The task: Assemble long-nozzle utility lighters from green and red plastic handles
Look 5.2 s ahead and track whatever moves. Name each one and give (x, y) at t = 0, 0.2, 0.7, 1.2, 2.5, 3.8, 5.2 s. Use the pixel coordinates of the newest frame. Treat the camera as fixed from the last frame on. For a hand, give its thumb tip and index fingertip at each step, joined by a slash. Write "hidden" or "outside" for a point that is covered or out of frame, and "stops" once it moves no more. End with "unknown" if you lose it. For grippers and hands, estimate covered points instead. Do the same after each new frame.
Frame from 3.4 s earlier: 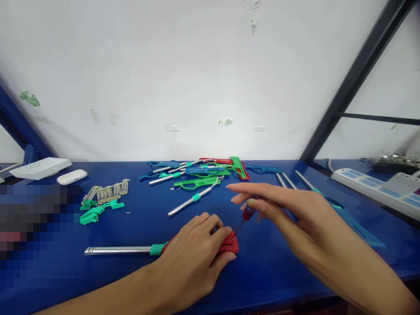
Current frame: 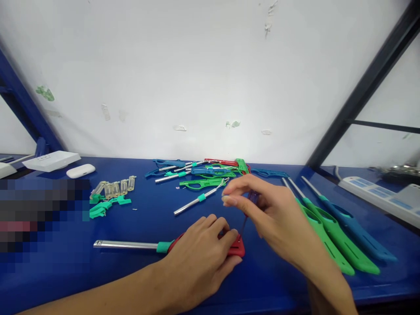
small purple-handled screwdriver: (248, 213) (253, 217) (259, 218) (251, 225) (258, 217) (248, 222) (250, 222)
right hand: (226, 195)/(226, 201) (251, 202)/(235, 209) (234, 199)/(236, 205) (262, 211)/(238, 218) (229, 208)/(247, 216) (256, 203)/(245, 212) (261, 204)/(241, 206)

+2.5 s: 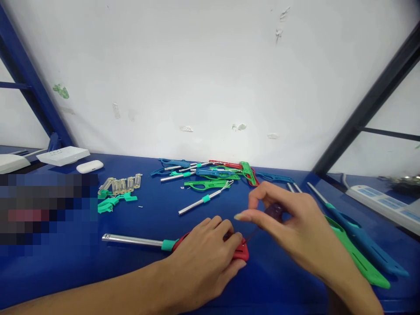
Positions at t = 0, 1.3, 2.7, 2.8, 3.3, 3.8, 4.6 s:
small purple-handled screwdriver: (265, 220) (256, 224) (258, 224) (257, 224) (256, 227) (260, 224) (257, 223)
right hand: (237, 209)/(254, 218) (265, 206)/(254, 214) (270, 207)/(249, 207) (268, 208)/(251, 208) (253, 219)/(260, 218) (248, 213)/(267, 211) (260, 207)/(257, 212)

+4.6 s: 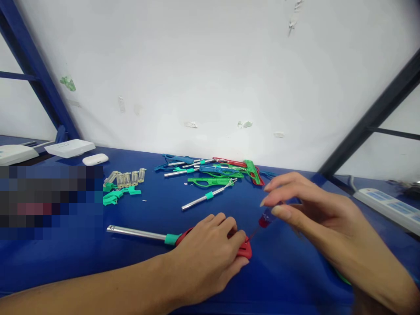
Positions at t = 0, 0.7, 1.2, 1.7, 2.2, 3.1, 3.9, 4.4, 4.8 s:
red long-nozzle lighter: (184, 239) (185, 239) (184, 239) (184, 238) (185, 239) (185, 239) (192, 236) (194, 237) (205, 232)
small purple-handled screwdriver: (264, 221) (268, 222) (264, 225) (263, 224) (264, 225) (256, 199) (250, 215) stops
left hand: (248, 259)/(246, 241) (249, 260)/(243, 245) (247, 260)/(243, 246) (248, 261)/(246, 243) (248, 260)/(244, 243) (249, 260)/(246, 240) (246, 265)/(245, 260) (250, 270)/(250, 263) (255, 266)/(265, 252)
right hand: (268, 205)/(264, 210) (254, 212)/(280, 213) (274, 202)/(252, 209) (265, 207)/(265, 214) (255, 215)/(279, 217) (264, 192)/(263, 189) (248, 246)/(238, 213) (250, 238)/(248, 187) (282, 225)/(284, 181)

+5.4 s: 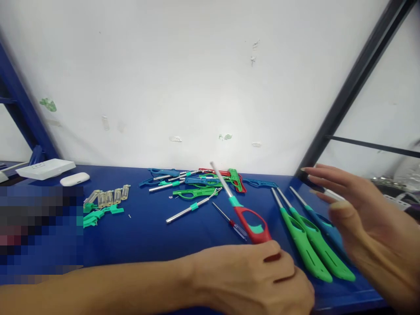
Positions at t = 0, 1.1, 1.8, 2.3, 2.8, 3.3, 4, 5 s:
red long-nozzle lighter: (249, 223) (289, 234) stops
green plastic handle half: (235, 179) (239, 180) (227, 214) (220, 250) (220, 250) (220, 250) (220, 250) (204, 232)
green plastic handle half: (196, 192) (196, 192) (196, 192) (196, 192) (199, 191) (191, 182) (220, 203) (258, 228)
left hand: (301, 306)/(308, 290) (238, 187)/(240, 178) (240, 244)/(236, 235) (216, 232)/(214, 231) (189, 196)/(191, 186) (183, 188)/(187, 169) (199, 212)/(199, 200) (209, 241)/(209, 229)
right hand: (320, 198)/(308, 173) (316, 191)/(295, 183) (322, 189)/(300, 185) (306, 192)/(289, 188) (301, 194)/(285, 189) (293, 197)/(280, 189) (256, 205)/(252, 183) (274, 223)/(272, 224)

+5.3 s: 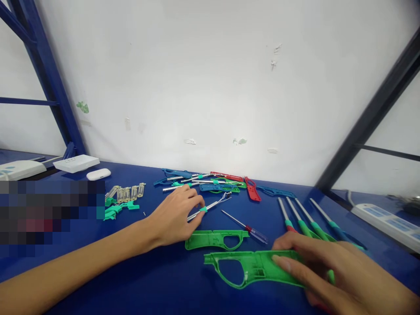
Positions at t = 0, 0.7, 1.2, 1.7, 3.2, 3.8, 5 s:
green plastic handle half: (253, 267) (214, 275) (211, 275) stops
metal nozzle tube with teal collar and wires: (203, 210) (201, 201) (203, 188) (189, 211) (141, 287) (144, 280) (146, 271)
left hand: (204, 212)/(203, 211) (199, 206)/(198, 196) (195, 188)/(197, 189) (172, 216)/(178, 209) (125, 295)/(146, 274) (150, 285)/(161, 271) (153, 276)/(160, 261)
right hand: (270, 260)/(273, 273) (237, 268)/(233, 266) (235, 235)/(227, 221) (236, 224)/(233, 201) (195, 276)/(191, 281) (197, 273)/(193, 276) (220, 248)/(215, 246)

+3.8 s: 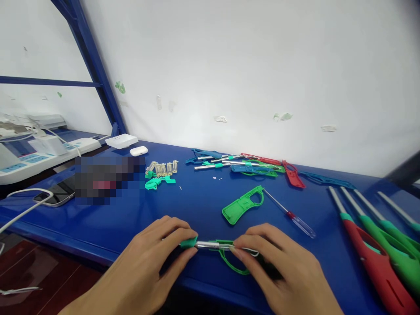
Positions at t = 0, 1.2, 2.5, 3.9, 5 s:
left hand: (193, 248)/(201, 238) (194, 241)/(200, 230) (190, 242)/(205, 245) (189, 239)/(204, 239) (188, 238)/(203, 243)
right hand: (238, 247)/(233, 249) (263, 228)/(256, 226) (262, 241)/(257, 241) (265, 245)/(263, 250) (283, 253)/(257, 245)

